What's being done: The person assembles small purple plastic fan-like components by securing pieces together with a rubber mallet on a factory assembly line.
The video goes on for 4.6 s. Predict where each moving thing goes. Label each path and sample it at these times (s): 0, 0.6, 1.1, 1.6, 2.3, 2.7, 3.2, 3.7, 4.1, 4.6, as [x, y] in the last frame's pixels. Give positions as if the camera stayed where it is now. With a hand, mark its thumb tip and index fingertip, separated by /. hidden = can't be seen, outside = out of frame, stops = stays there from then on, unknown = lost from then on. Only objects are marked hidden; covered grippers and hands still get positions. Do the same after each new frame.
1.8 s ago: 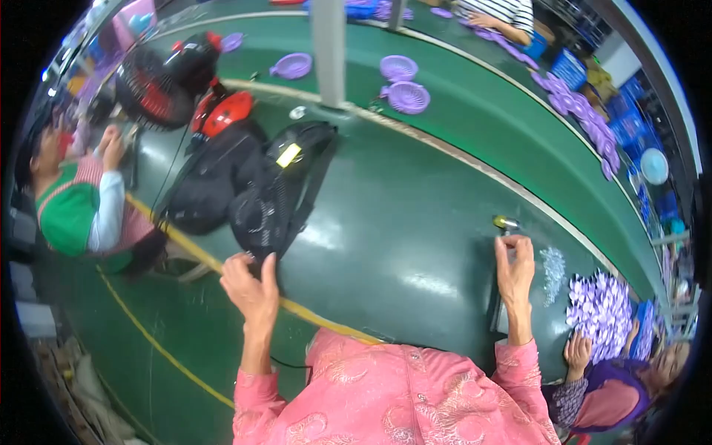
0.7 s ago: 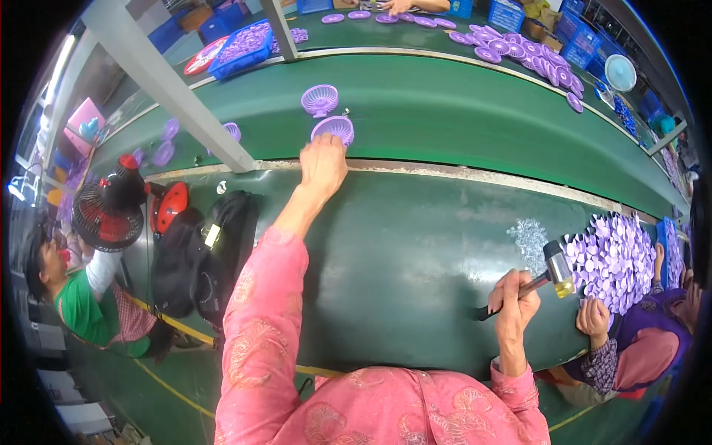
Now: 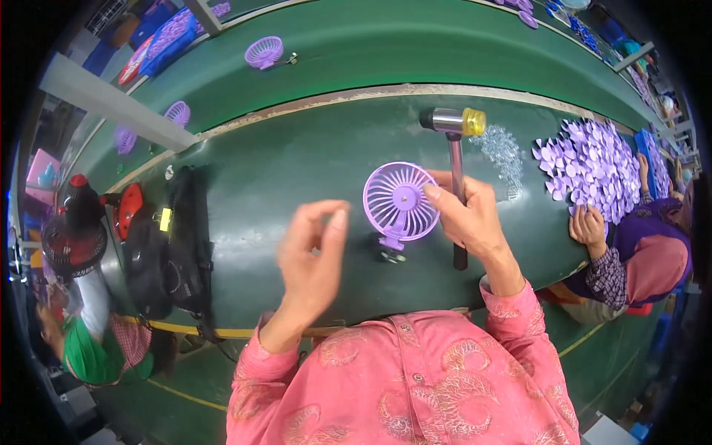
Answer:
rubber mallet with black and yellow head: [456, 161] [433, 144] [413, 201] [400, 259] [389, 297] [382, 295] [417, 261] [392, 210] [379, 216] [404, 213]
purple fan housing with wired circuit board: [402, 201] [389, 195] [360, 189] [368, 196] [386, 201] [392, 205] [352, 193] [353, 182] [358, 184] [379, 182]
left hand: [353, 225]/[344, 209] [376, 219]/[396, 225] [365, 218]/[370, 213] [365, 229]/[381, 224] [381, 249]/[340, 201] [384, 260]/[330, 206] [353, 235]/[313, 195] [361, 220]/[340, 193] [369, 223]/[350, 191] [390, 220]/[356, 186]
right hand: [426, 190]/[421, 187] [407, 169]/[402, 174] [391, 243]/[391, 244] [402, 269]/[393, 247] [409, 258]/[399, 232] [406, 268]/[392, 237] [409, 250]/[409, 222] [382, 253]/[382, 228] [376, 248]/[381, 214] [416, 241]/[419, 216]

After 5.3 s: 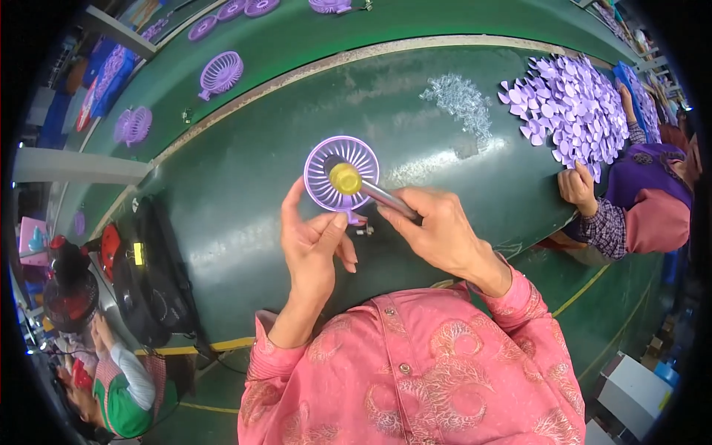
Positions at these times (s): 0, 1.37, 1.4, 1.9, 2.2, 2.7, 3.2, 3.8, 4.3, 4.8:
rubber mallet with black and yellow head: [376, 192] [446, 152] [452, 157] [511, 179] [512, 172] [512, 159] [485, 144] [477, 148] [427, 177] [407, 185]
purple fan housing with wired circuit board: [340, 172] [359, 197] [360, 198] [360, 202] [360, 202] [360, 202] [360, 202] [361, 214] [379, 213] [366, 210]
purple fan housing with wired circuit board: [220, 72] [220, 72] [220, 72] [220, 72] [289, 40] [236, 198] [236, 207] stops
left hand: [342, 214]/[307, 181] [375, 228]/[374, 205] [375, 228]/[373, 206] [257, 98]/[248, 69] [259, 78]/[255, 76] [214, 245]/[212, 243] [357, 237]/[322, 193] [369, 241]/[340, 183] [374, 249]/[365, 182] [376, 246]/[361, 234]
right hand: [392, 214]/[397, 211] [440, 179]/[441, 150] [450, 182]/[451, 148] [486, 180]/[501, 201] [495, 177]/[496, 191] [500, 167]/[500, 170] [489, 156]/[491, 148] [453, 163]/[442, 157] [408, 207]/[395, 208] [384, 217]/[382, 222]

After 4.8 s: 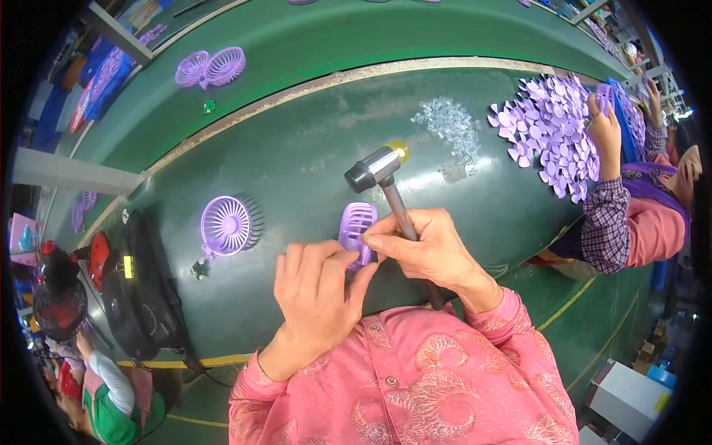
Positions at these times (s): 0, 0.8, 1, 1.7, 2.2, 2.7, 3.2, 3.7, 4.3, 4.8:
rubber mallet with black and yellow head: [397, 207] [402, 208] [396, 211] [400, 207] [432, 193] [419, 189] [416, 206] [414, 201] [528, 236] [534, 230]
purple fan housing with wired circuit board: [357, 231] [362, 232] [364, 224] [368, 225] [379, 215] [390, 208] [388, 199] [380, 208] [237, 67] [320, 33]
left hand: [366, 267]/[351, 255] [368, 271]/[362, 262] [363, 269]/[361, 257] [364, 257]/[357, 243] [366, 237]/[367, 222] [379, 230]/[381, 218] [376, 224]/[374, 211] [361, 216]/[358, 208] [211, 96]/[220, 95] [302, 95]/[302, 97]
right hand: [374, 238]/[372, 243] [377, 242]/[372, 239] [373, 243]/[369, 240] [376, 238]/[371, 239] [403, 212]/[393, 218] [391, 207]/[384, 214] [387, 218]/[379, 207] [395, 225]/[382, 208] [495, 208]/[487, 224] [519, 202]/[489, 219]

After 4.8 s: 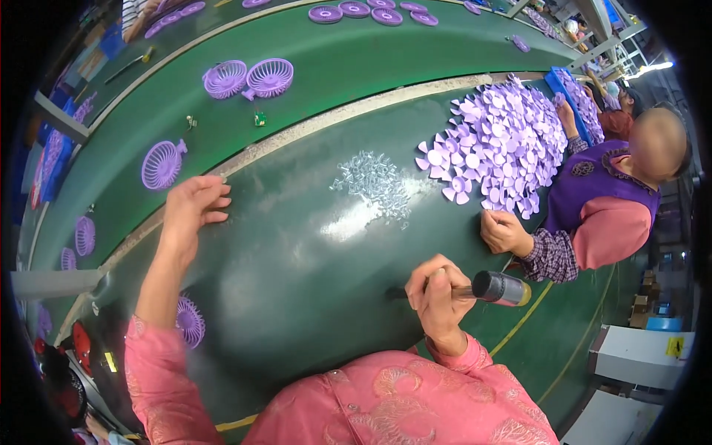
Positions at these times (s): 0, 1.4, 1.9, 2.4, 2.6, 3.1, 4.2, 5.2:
rubber mallet with black and yellow head: [465, 291] [481, 286] [478, 300] [477, 287] [461, 285] [480, 288] [331, 278] [319, 264]
purple fan housing with wired circuit board: [226, 79] [226, 79] [280, 57] [285, 70] [256, 202] [165, 316] [151, 319] [151, 319]
purple fan housing with wired circuit board: [85, 236] [85, 236] [85, 236] [85, 236] [85, 236] [85, 236] [152, 256] [248, 349]
left hand: [218, 183]/[221, 180] [112, 59]/[130, 52] [261, 85]/[269, 64] [300, 99]/[289, 101] [296, 238]/[283, 232] [193, 312]/[186, 318] [195, 229]/[183, 249] [268, 341]/[289, 326]
right hand: [443, 271]/[418, 284] [461, 262]/[435, 277] [461, 286]/[435, 301] [459, 267]/[443, 290] [438, 264]/[426, 289] [439, 261]/[413, 294] [299, 297]/[299, 290] [300, 283]/[289, 276]

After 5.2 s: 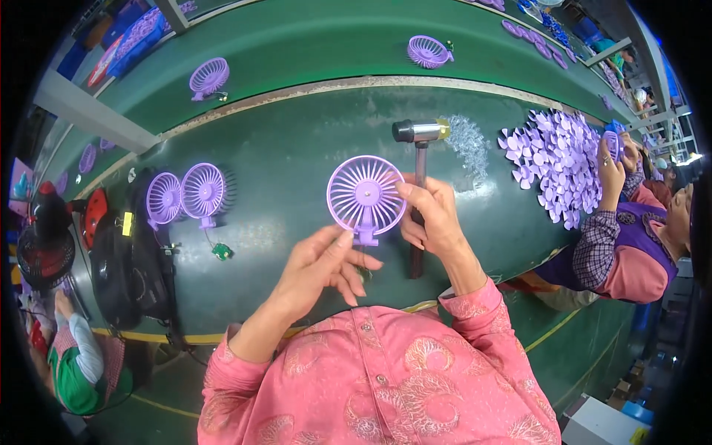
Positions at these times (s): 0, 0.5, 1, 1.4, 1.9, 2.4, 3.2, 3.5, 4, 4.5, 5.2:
rubber mallet with black and yellow head: [421, 176] [410, 170] [403, 162] [402, 195] [392, 206] [399, 203] [356, 257] [410, 179] [407, 172] [449, 175] [436, 122]
purple fan housing with wired circuit board: [367, 196] [356, 198] [350, 189] [340, 174] [331, 179] [353, 186] [353, 203] [347, 222] [348, 216] [344, 228] [345, 230]
left hand: [346, 231]/[362, 234] [351, 220]/[372, 227] [358, 215]/[372, 217] [342, 197]/[364, 200] [337, 199]/[357, 204] [355, 213]/[364, 210] [338, 217]/[350, 233] [353, 260]/[350, 243] [360, 247]/[365, 227] [349, 256]/[355, 240] [330, 247]/[330, 243]
right hand: [400, 185]/[383, 183] [385, 183]/[374, 184] [375, 172]/[371, 172] [380, 207]/[373, 203] [376, 244]/[379, 221] [394, 243]/[397, 223] [370, 248]/[358, 232] [377, 201]/[377, 207] [416, 192]/[414, 174] [443, 186]/[443, 194] [436, 137]/[441, 135]

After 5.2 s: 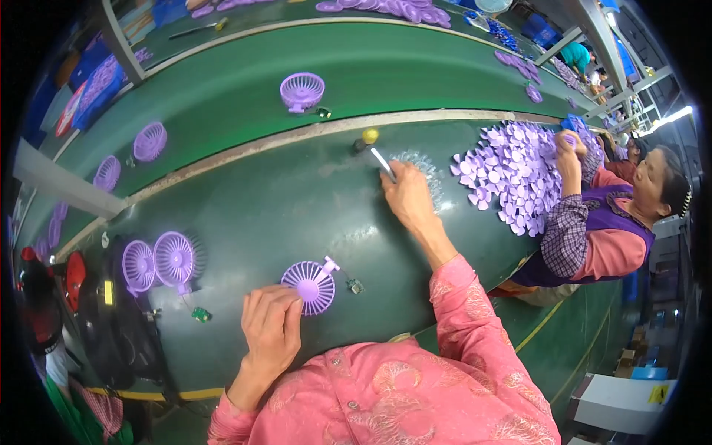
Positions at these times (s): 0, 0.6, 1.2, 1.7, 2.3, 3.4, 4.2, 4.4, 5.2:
rubber mallet with black and yellow head: [383, 162] [378, 183] [360, 246] [356, 253] [358, 257] [434, 213] [372, 218] [340, 234] [352, 214]
purple fan housing with wired circuit board: [307, 287] [311, 287] [313, 298] [315, 306] [312, 304] [307, 117] [326, 95] stops
purple fan housing with wired circuit board: [150, 141] [150, 141] [150, 141] [150, 141] [150, 141] [150, 141] [272, 195] [300, 269] [287, 285]
left hand: [296, 304]/[295, 302] [330, 305]/[294, 264] [329, 318]/[295, 270] [330, 322]/[298, 274] [328, 317]/[290, 271] [295, 143]/[292, 113] [274, 218]/[260, 224] [323, 274]/[321, 273] [303, 279]/[324, 277]
right hand: [384, 177]/[389, 174] [380, 198]/[388, 197] [349, 255]/[340, 265] [342, 261]/[331, 275] [338, 282]/[337, 276] [406, 224]/[404, 217] [351, 232]/[340, 227] [321, 256]/[320, 250] [328, 230]/[324, 232]

